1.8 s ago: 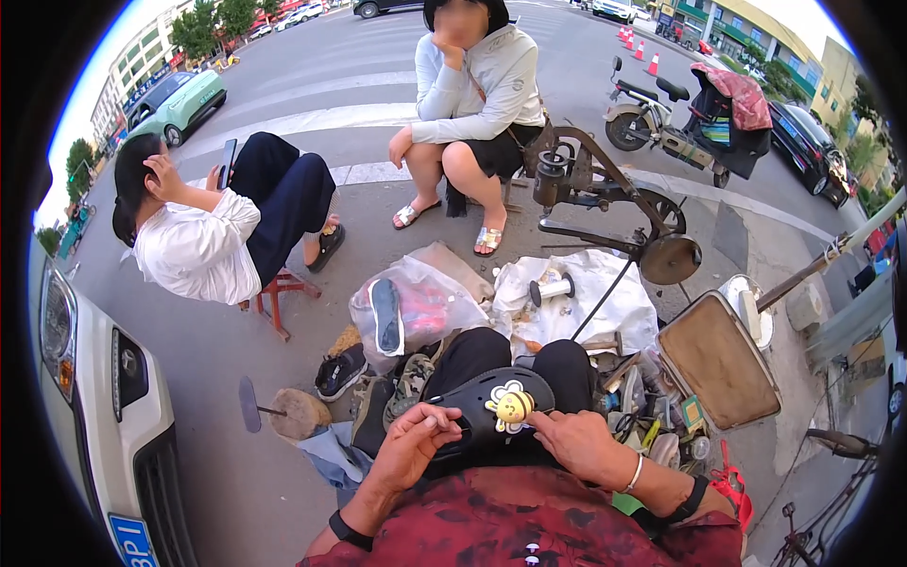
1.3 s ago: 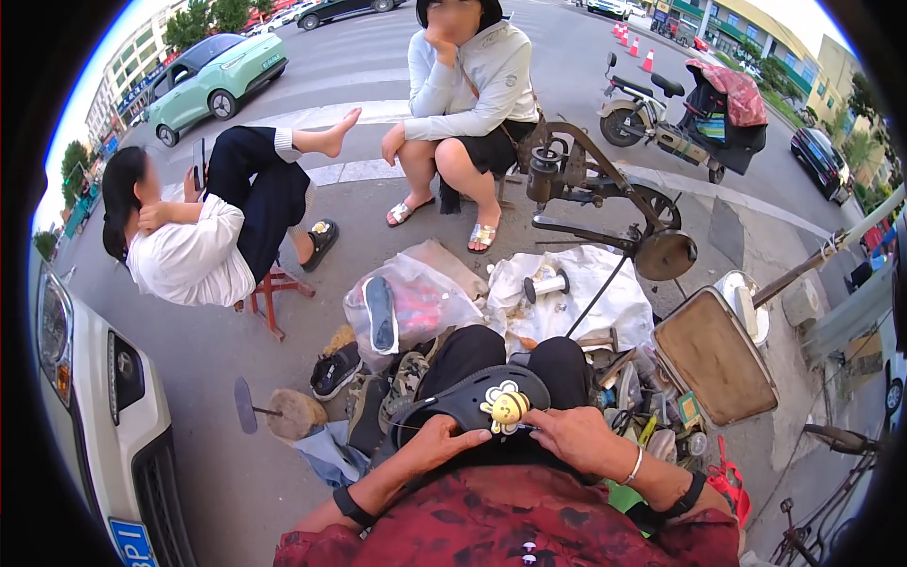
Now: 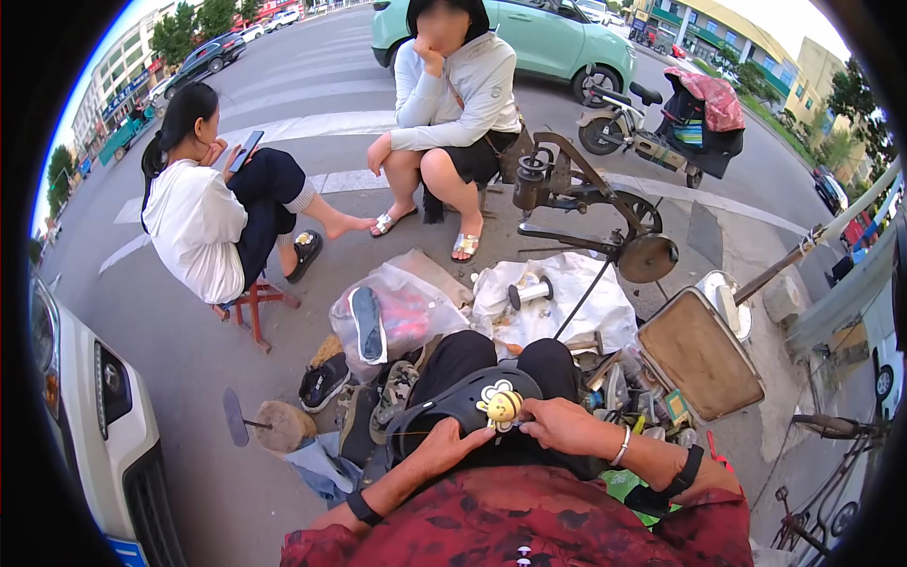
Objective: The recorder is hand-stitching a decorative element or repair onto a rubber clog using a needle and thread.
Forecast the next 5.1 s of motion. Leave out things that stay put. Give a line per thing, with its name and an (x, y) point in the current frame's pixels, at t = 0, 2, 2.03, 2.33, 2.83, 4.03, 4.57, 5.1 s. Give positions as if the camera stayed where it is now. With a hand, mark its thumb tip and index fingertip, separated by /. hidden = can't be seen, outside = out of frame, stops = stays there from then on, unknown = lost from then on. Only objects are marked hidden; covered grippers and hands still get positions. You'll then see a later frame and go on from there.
black rubber clog with bee charm: (465, 408) (466, 410) (466, 409) (468, 395) (469, 400) (464, 398) (493, 404) (513, 408)
metal stitching awl: (519, 422) (534, 437) (534, 438) (521, 417) (533, 431) (575, 431) (570, 395) (562, 396)
brown thread: (404, 434) (411, 444) (415, 442) (412, 428) (413, 433) (415, 426) (560, 392) (541, 377)
left hand: (495, 434)/(493, 419) (514, 428)/(488, 437) (514, 428)/(488, 435) (510, 417)/(490, 415) (513, 420)/(490, 424) (504, 415)/(480, 414) (513, 415)/(507, 407) (524, 384)/(528, 359)
right hand: (527, 428)/(531, 419) (547, 443)/(527, 428) (546, 445)/(528, 426) (557, 443)/(534, 416) (549, 447)/(532, 422) (604, 440)/(583, 429) (576, 409)/(558, 380) (571, 405)/(556, 376)

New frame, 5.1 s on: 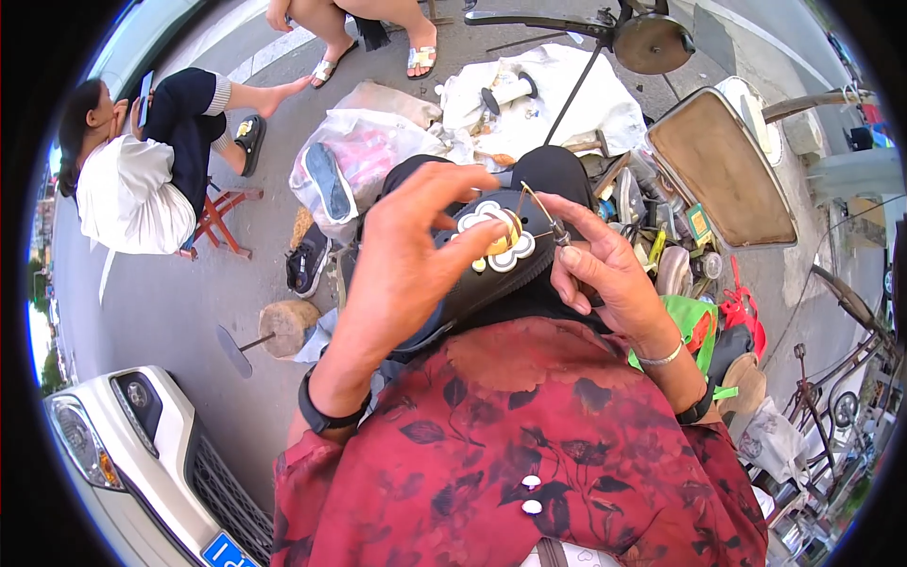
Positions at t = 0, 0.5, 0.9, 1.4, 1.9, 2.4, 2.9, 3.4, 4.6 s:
black rubber clog with bee charm: (475, 262) (475, 262) (475, 262) (475, 262) (475, 262) (475, 262) (475, 262) (475, 262) (442, 266)
metal stitching awl: (557, 231) (565, 210) (559, 211) (565, 232) (576, 233) (573, 210) (529, 259) (595, 223) (531, 199)
brown thread: (522, 206) (545, 209) (546, 233) (542, 232) (545, 232) (544, 236) (507, 252) (574, 212) (406, 313)
left hand: (494, 224)/(494, 185) (525, 203)/(521, 184) (543, 220)/(541, 208) (506, 196)/(514, 204) (504, 216)/(512, 215) (531, 236)/(527, 224) (520, 210)/(505, 222) (421, 279)/(417, 240) (350, 306)/(365, 326)
right hand: (571, 247)/(546, 200) (574, 228)/(553, 181) (568, 229)/(547, 179) (563, 239)/(561, 209) (564, 246)/(567, 231) (553, 236)/(564, 227) (507, 268)/(507, 247) (605, 179)/(587, 193) (502, 207)/(496, 213)

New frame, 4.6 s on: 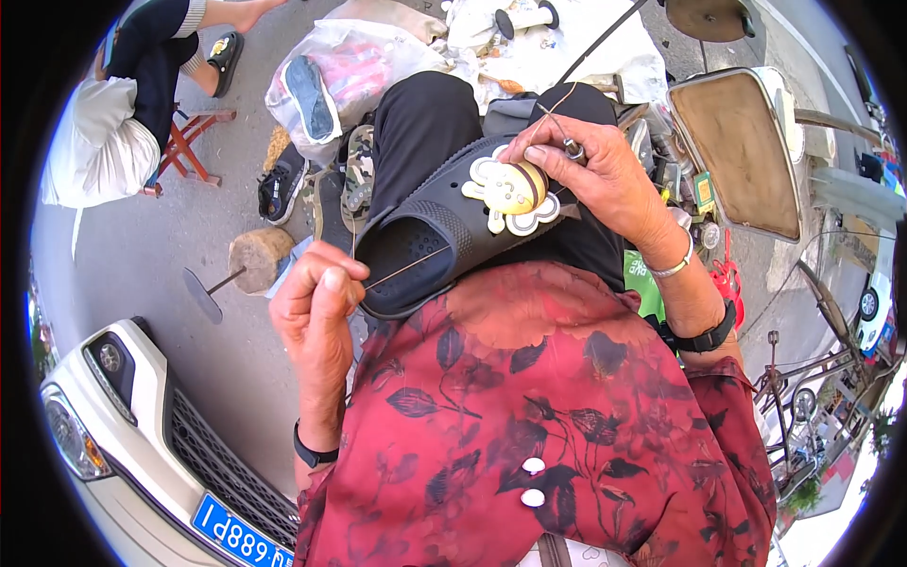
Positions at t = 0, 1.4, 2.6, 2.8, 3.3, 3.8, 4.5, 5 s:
metal stitching awl: (571, 146) (464, 191) (595, 177) (590, 212) (598, 157) (622, 152) (589, 227) (572, 230)
brown thread: (404, 268) (395, 262) (406, 225) (396, 222) (556, 192) (577, 201) (585, 242) (579, 244)
left hand: (337, 266)/(355, 288) (265, 241)/(290, 298) (306, 286)/(319, 256) (458, 269)/(452, 255) (495, 226)/(496, 191) (493, 235)/(501, 197) (501, 247)/(510, 207) (506, 251)/(498, 199)
right hand: (536, 150)/(524, 155) (529, 238)/(493, 174) (572, 215)/(564, 163) (589, 225)/(587, 203) (579, 164)/(578, 183) (622, 157)/(608, 152) (613, 242)/(591, 217) (604, 246)/(589, 224)

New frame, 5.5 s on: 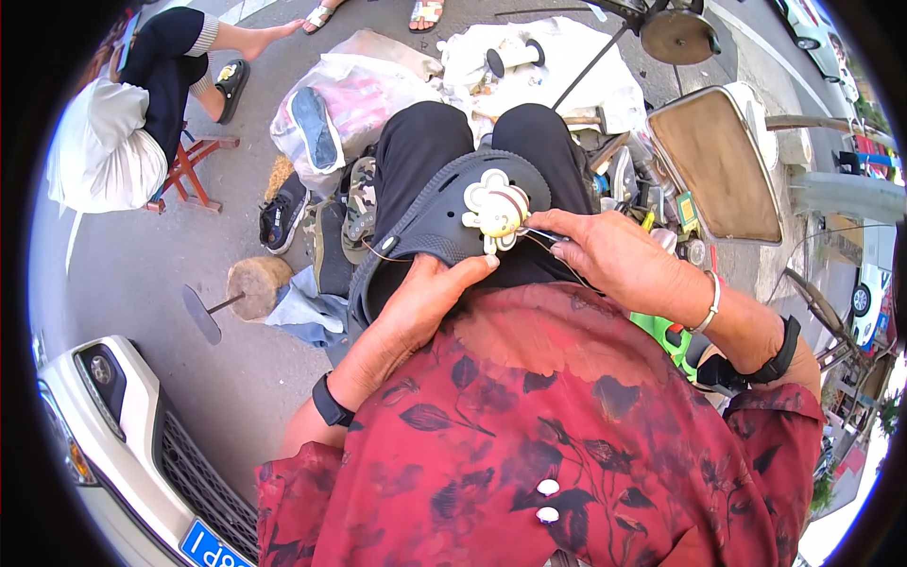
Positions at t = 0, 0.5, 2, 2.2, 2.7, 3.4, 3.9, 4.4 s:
black rubber clog with bee charm: (446, 227) (444, 227) (485, 211) (483, 210) (481, 211) (468, 210) (475, 197) (471, 198)
metal stitching awl: (546, 235) (531, 236) hidden hidden hidden (555, 209) (550, 204) (558, 210)
brown thread: (556, 255) (379, 256) (405, 229) (401, 225) (390, 249) (391, 265) (398, 259) (403, 260)
left hand: (497, 262)/(482, 227) (489, 263)/(476, 226) (497, 283)/(489, 256) (481, 282)/(481, 265) (474, 276)/(480, 276) (505, 236)/(502, 237) (512, 215)/(503, 186) (515, 216)/(500, 188)
right hand: (567, 251)/(546, 225) (549, 247)/(529, 228) (610, 225)/(607, 212) (609, 223)/(602, 198) (606, 215)/(603, 205) (581, 223)/(578, 206) (569, 218)/(564, 196) (572, 215)/(567, 196)

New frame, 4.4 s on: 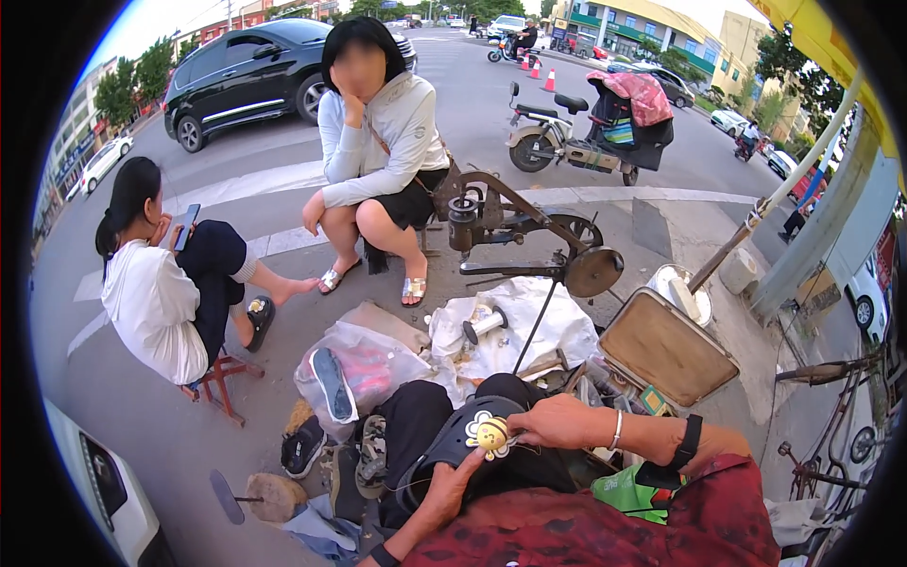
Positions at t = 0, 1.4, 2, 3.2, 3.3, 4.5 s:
black rubber clog with bee charm: (456, 442) (427, 461) (437, 456) (431, 458) (431, 457) (453, 443)
metal stitching awl: (516, 441) hidden hidden (515, 464) stops
brown thread: (411, 485) (390, 489) hidden hidden hidden (513, 468)
left hand: (486, 450)/(477, 434) (466, 454)/(452, 440) (480, 458)/(469, 441) (486, 462)/(472, 443) (486, 462)/(472, 442) (476, 458)/(465, 445)
right hand: (526, 442)/(521, 430) (515, 454)/(507, 443) (533, 467)/(510, 456) (533, 469)/(506, 458) (533, 469)/(505, 458) (545, 473)/(539, 460)

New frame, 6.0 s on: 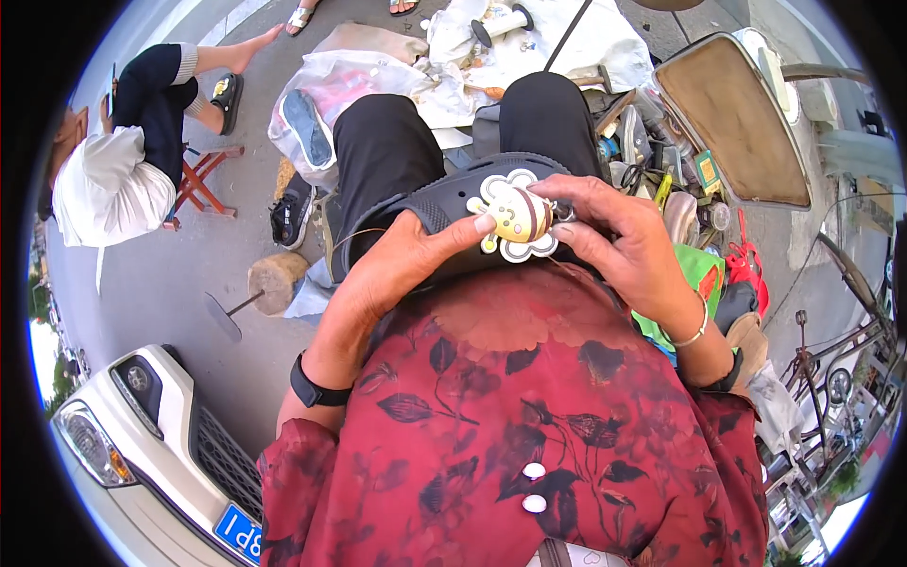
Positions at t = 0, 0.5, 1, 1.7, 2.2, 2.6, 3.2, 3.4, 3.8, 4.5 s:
black rubber clog with bee charm: (453, 213) (439, 216) (401, 225) (509, 230) stops
metal stitching awl: (561, 211) (538, 205) (530, 222) (575, 145) (566, 157) (579, 166) (584, 167) (580, 163) (578, 159) (567, 227)
brown thread: (564, 265) (538, 253) (530, 257) (550, 230) (550, 232) (546, 224) (552, 234) (555, 238) (552, 235) (528, 220)
left hand: (501, 216)/(501, 198) (444, 254)/(418, 204) (510, 228)/(520, 174) (523, 177)/(524, 121) (541, 158)/(541, 151) (526, 158)/(521, 152) (563, 159)/(555, 133) (553, 176)/(558, 159) (549, 169)/(547, 154) (534, 198)/(559, 146)
right hand: (563, 229)/(549, 189) (547, 218)/(527, 202) (544, 237)/(535, 236) (596, 166)/(572, 121) (577, 181)/(575, 134) (577, 187)/(578, 162) (585, 192)/(587, 157) (582, 188)/(587, 152) (583, 186)/(585, 150) (552, 243)/(555, 228)

